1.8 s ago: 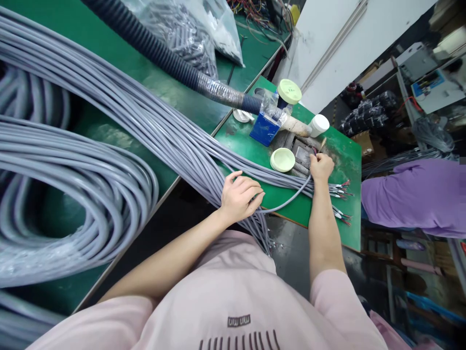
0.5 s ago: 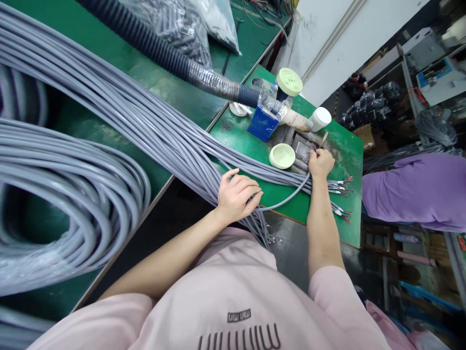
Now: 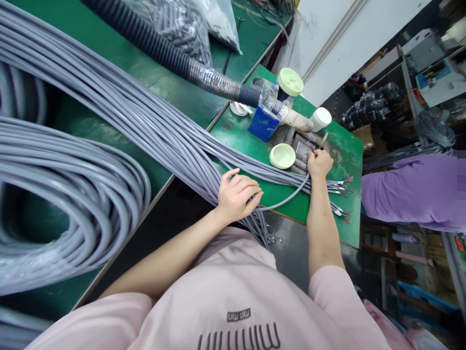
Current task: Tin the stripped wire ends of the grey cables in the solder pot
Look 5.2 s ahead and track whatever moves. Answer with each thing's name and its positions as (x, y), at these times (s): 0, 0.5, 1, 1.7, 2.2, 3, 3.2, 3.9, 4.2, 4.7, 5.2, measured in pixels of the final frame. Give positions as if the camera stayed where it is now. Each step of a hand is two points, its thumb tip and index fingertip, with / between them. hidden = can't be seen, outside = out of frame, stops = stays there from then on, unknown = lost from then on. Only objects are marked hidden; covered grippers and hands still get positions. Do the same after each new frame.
grey cable with stripped wire ends: (287, 200) (287, 227) (289, 243) (286, 244) (284, 250) (280, 256) (273, 262) (276, 253) (277, 252) (282, 247) (282, 249)
left hand: (260, 193)/(261, 193) (271, 201)/(271, 200) (296, 208)/(295, 204) (297, 215)/(299, 216) (298, 228)/(299, 227) (291, 230)/(292, 229) (288, 233)/(289, 234) (281, 221)/(282, 218) (278, 216)/(279, 213) (287, 222)/(282, 218) (288, 226)/(280, 221)
right hand: (311, 153)/(311, 156) (313, 181)/(309, 187) (297, 208)/(293, 206) (300, 215)/(292, 221) (307, 200)/(301, 204) (291, 207)/(294, 211) (316, 197)/(318, 208) (291, 209)/(288, 208) (293, 218)/(290, 211) (293, 208)/(292, 209) (294, 202)/(293, 211)

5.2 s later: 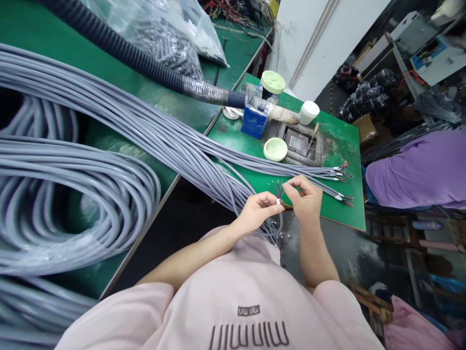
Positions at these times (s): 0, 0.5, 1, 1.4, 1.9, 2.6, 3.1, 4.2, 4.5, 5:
grey cable with stripped wire ends: (280, 228) (279, 229) (279, 231) (293, 214) (284, 194) (283, 194) (282, 150) (292, 210) (287, 241) (274, 249)
left hand: (284, 208)/(277, 206) (276, 194)/(274, 194) (273, 187)/(273, 191) (249, 178)/(252, 175) (240, 170)/(241, 167) (239, 171)/(240, 167) (237, 173)/(229, 156) (237, 174)/(240, 166) (281, 200)/(283, 213) (280, 205)/(277, 222)
right hand: (285, 185)/(286, 192) (288, 200)/(283, 193) (276, 207)/(270, 200) (314, 157)/(309, 151) (290, 137)/(287, 136) (287, 135)/(286, 136) (320, 119)/(317, 128) (313, 151)/(309, 145) (290, 217)/(286, 210) (281, 231)/(273, 228)

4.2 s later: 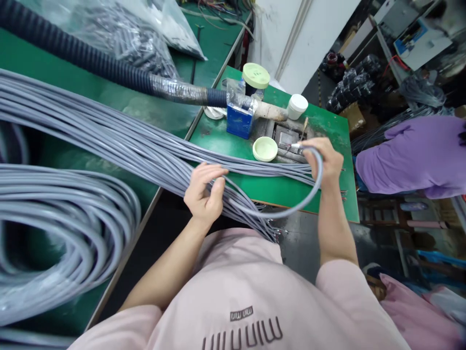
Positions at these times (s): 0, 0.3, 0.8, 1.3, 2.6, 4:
grey cable with stripped wire ends: (285, 213) (282, 248) (270, 256) (272, 244) (265, 242) (267, 232)
left hand: (223, 182)/(226, 173) (273, 207)/(277, 218) (272, 211)/(271, 227) (272, 212)/(270, 227) (264, 198)/(260, 195) (267, 199)/(263, 199)
right hand: (303, 150)/(299, 144) (284, 221)/(279, 217) (277, 234)/(267, 235) (280, 229)/(276, 223) (268, 218)/(268, 218) (270, 194)/(272, 199)

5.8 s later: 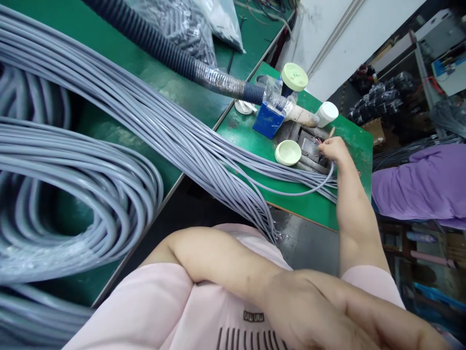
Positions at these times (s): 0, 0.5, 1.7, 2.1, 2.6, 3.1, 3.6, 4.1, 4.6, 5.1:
grey cable with stripped wire ends: (297, 194) (300, 203) (303, 254) (302, 255) (301, 254) (310, 248) (311, 249) (313, 249) (311, 246) (323, 270)
right hand: (319, 148)/(320, 151) (326, 148)/(328, 153) (318, 218)/(318, 220) (315, 218)/(316, 219) (316, 214)/(311, 218) (315, 212)/(307, 220) (315, 213)/(307, 221) (316, 214)/(309, 221) (316, 211)/(308, 220) (360, 248)/(352, 250)

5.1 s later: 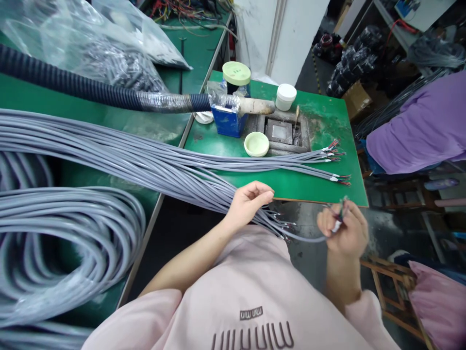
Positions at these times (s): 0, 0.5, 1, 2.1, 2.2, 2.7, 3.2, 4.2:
grey cable with stripped wire ends: hidden (274, 165) (288, 219) (264, 244) (265, 252) (264, 251) (265, 249) (265, 246)
left hand: (272, 192)/(270, 193) (259, 168)/(259, 165) (256, 203)/(259, 195) (273, 201)/(270, 207) (276, 199)/(271, 204) (268, 189)/(264, 186) (268, 188)/(267, 185) (266, 191)/(261, 192)
right hand: (337, 208)/(331, 212) (291, 217)/(286, 218) (319, 193)/(308, 187) (271, 209)/(275, 223) (275, 204)/(276, 220) (276, 196)/(271, 208) (274, 197)/(269, 209) (271, 198)/(266, 210)

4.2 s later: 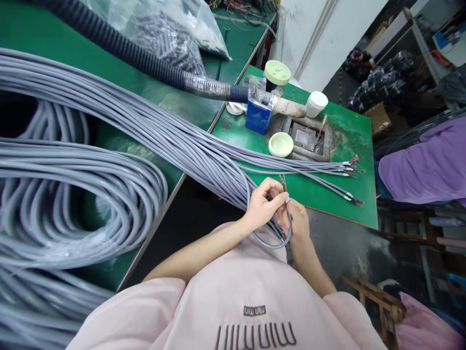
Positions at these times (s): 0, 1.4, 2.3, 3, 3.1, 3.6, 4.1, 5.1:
grey cable with stripped wire ends: (277, 246) (280, 238) (282, 230) (295, 199) (295, 197) (295, 195) (302, 190) (301, 184)
left hand: (287, 193)/(282, 193) (284, 194)/(280, 195) (287, 193)/(282, 194) (261, 174)/(261, 176) (262, 176)/(262, 177) (262, 178)/(262, 178) stops
right hand: (289, 201)/(281, 212) (284, 198)/(277, 197) (290, 192)/(286, 194) (290, 143)/(293, 150) (288, 143)/(291, 149) (285, 143)/(288, 146) (308, 132)/(311, 139) (311, 137)/(314, 141)

